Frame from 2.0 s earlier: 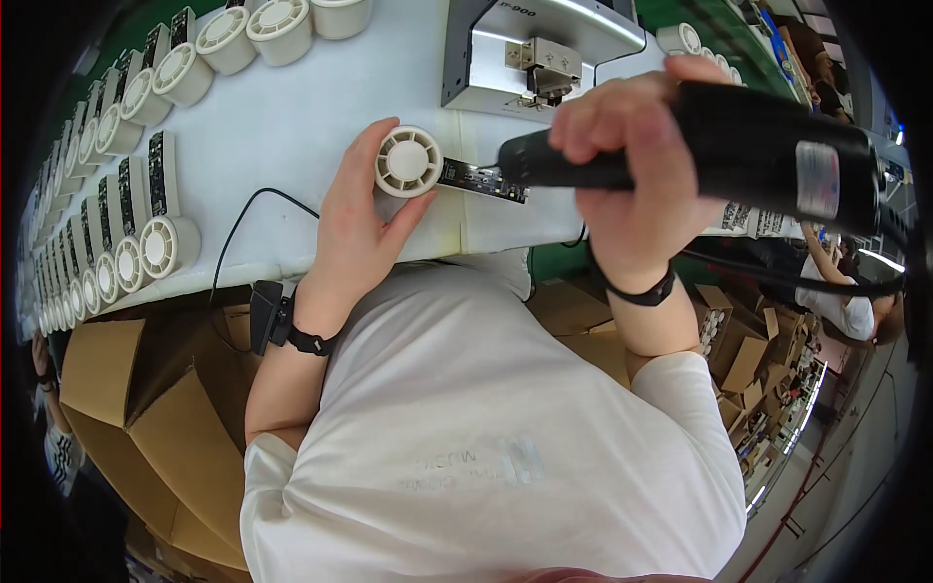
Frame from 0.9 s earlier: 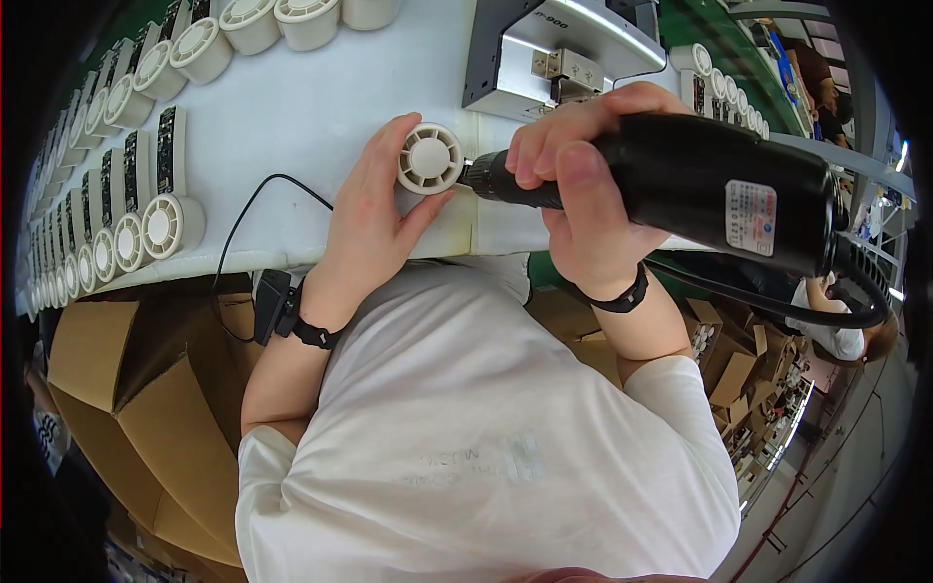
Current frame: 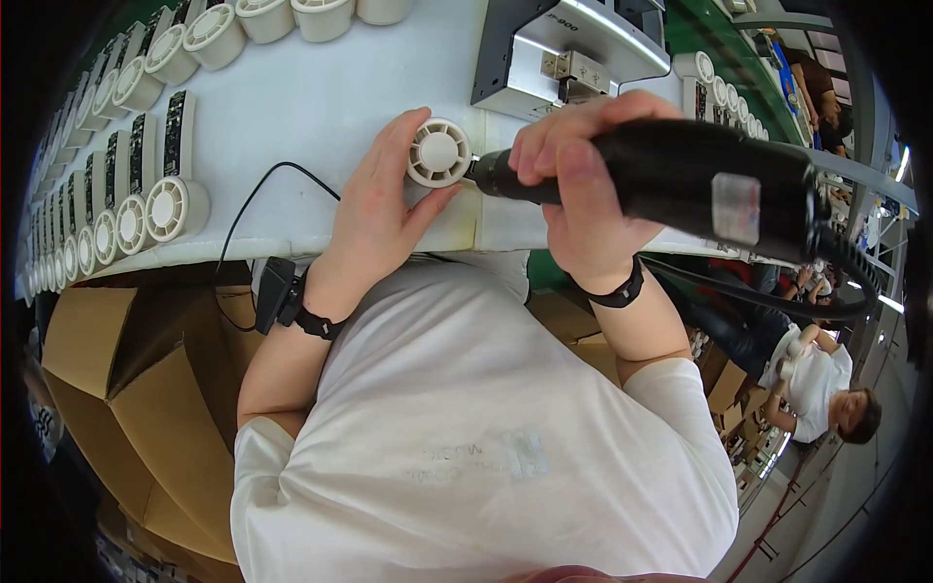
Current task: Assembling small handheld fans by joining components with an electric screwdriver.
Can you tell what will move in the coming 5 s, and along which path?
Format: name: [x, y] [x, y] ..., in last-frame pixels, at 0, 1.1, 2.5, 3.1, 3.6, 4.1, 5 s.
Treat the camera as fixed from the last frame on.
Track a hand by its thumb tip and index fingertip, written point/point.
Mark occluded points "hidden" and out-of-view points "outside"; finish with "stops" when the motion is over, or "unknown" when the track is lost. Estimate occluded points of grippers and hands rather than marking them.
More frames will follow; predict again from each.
black electric screwdriver: [663, 175] [739, 257] [770, 363] [726, 105] [725, 186] [721, 187] [703, 182]
white handheld fan with circuit board: hidden hidden [593, 229] [464, 173] stops
left hand: [448, 189]/[427, 115] outside [571, 238]/[605, 182] [453, 198]/[430, 127] stops
right hand: [551, 154]/[596, 105] [748, 254]/[760, 210] [750, 362]/[768, 316] [670, 52]/[696, 43] [686, 148]/[710, 124] [681, 155]/[706, 128] [626, 145]/[656, 129]

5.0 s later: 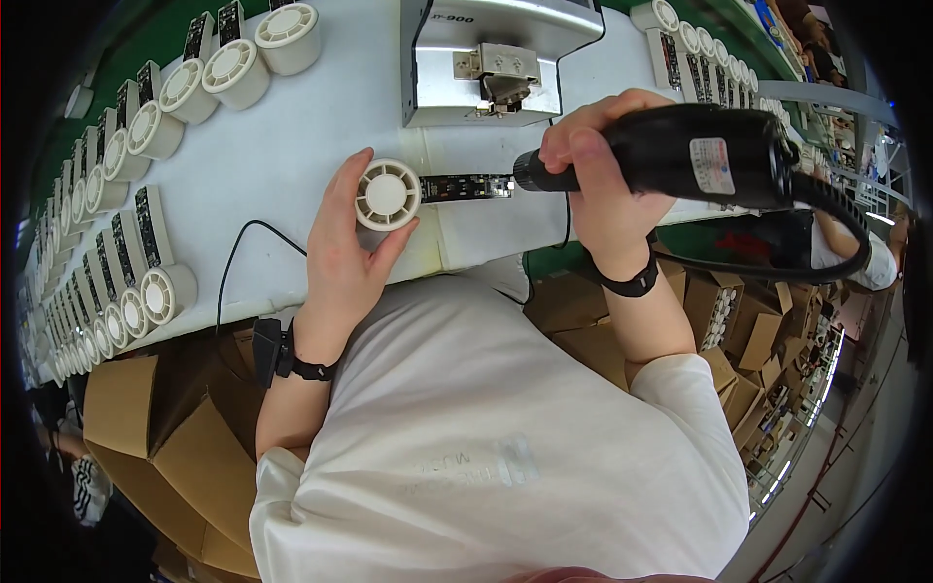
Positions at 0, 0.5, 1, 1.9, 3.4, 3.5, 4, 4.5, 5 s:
black electric screwdriver: [663, 154] [680, 58] [692, 201] [702, 270] [669, 303] [682, 262] [627, 119] [623, 121] [581, 97]
left hand: [408, 222]/[367, 155] [412, 221]/[372, 155] [406, 218]/[367, 152] [465, 251]/[461, 204] [464, 269]/[461, 233] [444, 251]/[445, 203] [422, 240]/[435, 185] stops
right hand: [560, 131]/[592, 103] [581, 10]/outside [636, 167]/[675, 120] [704, 266]/[735, 182] [623, 304]/[668, 197] [645, 246]/[688, 139] [477, 85]/[538, 39] [472, 107]/[528, 51] [403, 146]/[435, 94]

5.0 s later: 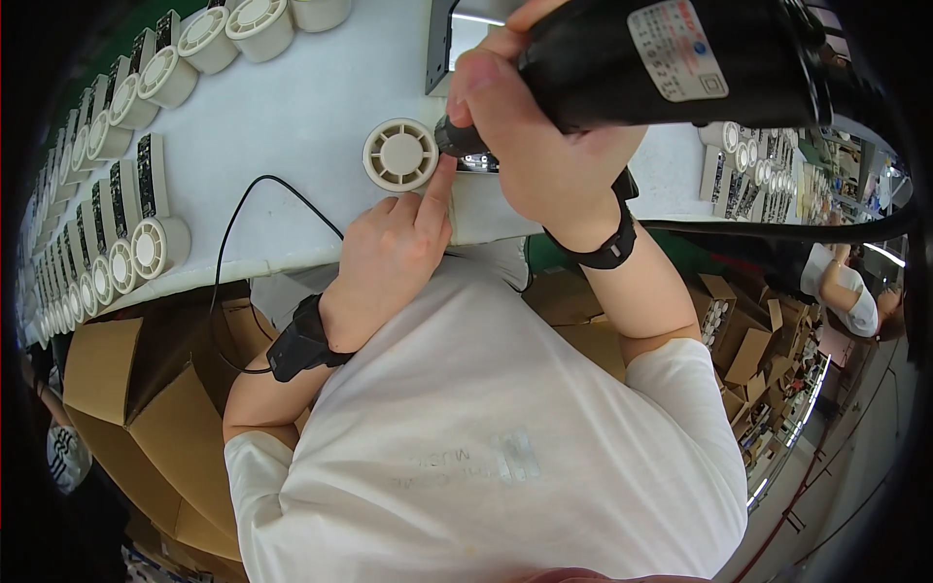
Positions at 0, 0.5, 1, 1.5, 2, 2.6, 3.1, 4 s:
black electric screwdriver: [627, 66] [747, 93] [697, 27] [707, 142] [689, 158] [720, 52] [717, 46] [652, 133]
left hand: [430, 214]/[449, 159] [417, 220]/[426, 165] [422, 188]/[381, 118] [421, 185]/[377, 112] [422, 186]/[381, 116] stops
right hand: [438, 94]/[487, 39] [705, 17]/[729, 2] outside [652, 99]/[682, 72] [612, 115]/[646, 98] outside [680, 4]/outside [539, 108]/[579, 38]

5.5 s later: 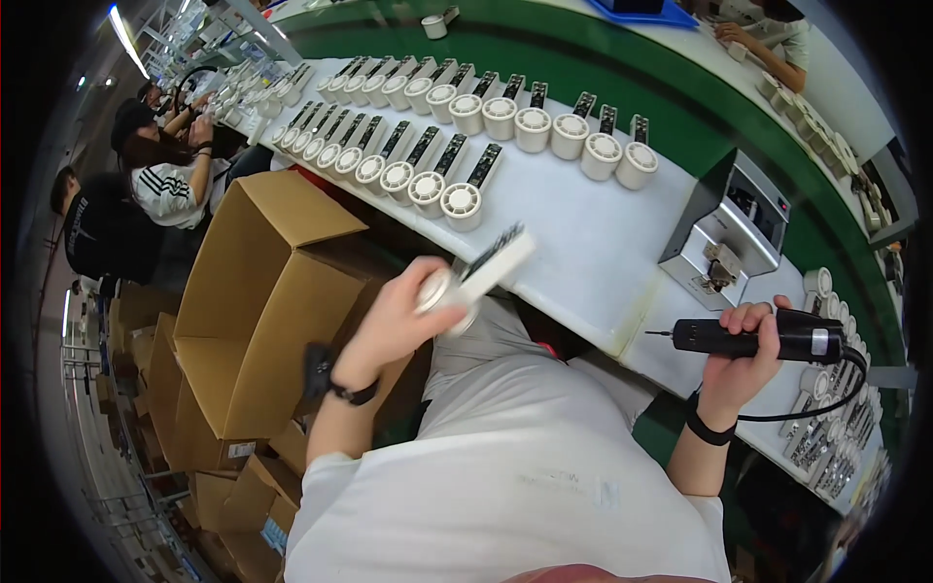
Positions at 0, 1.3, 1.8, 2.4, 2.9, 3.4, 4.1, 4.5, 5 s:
black electric screwdriver: [758, 338] [740, 400] [744, 401] [780, 387] [795, 287] [787, 314] [759, 327] stops
white handheld fan with circuit board: [466, 284] hidden hidden [514, 211] stops
white handheld fan with circuit board: [818, 286] [804, 281] [796, 303] [618, 295] [636, 308] stops
left hand: [464, 313]/[449, 271] [798, 275]/[819, 263] [787, 302]/[804, 277] [601, 303]/[609, 259] [632, 309]/[632, 294] [628, 315]/[627, 308] stops
right hand: [767, 320]/[777, 293] [749, 387]/[752, 376] [752, 388]/[753, 377] [796, 372]/[799, 355] [771, 253]/[793, 244] [761, 280]/[784, 268] [729, 295]/[756, 287] stops

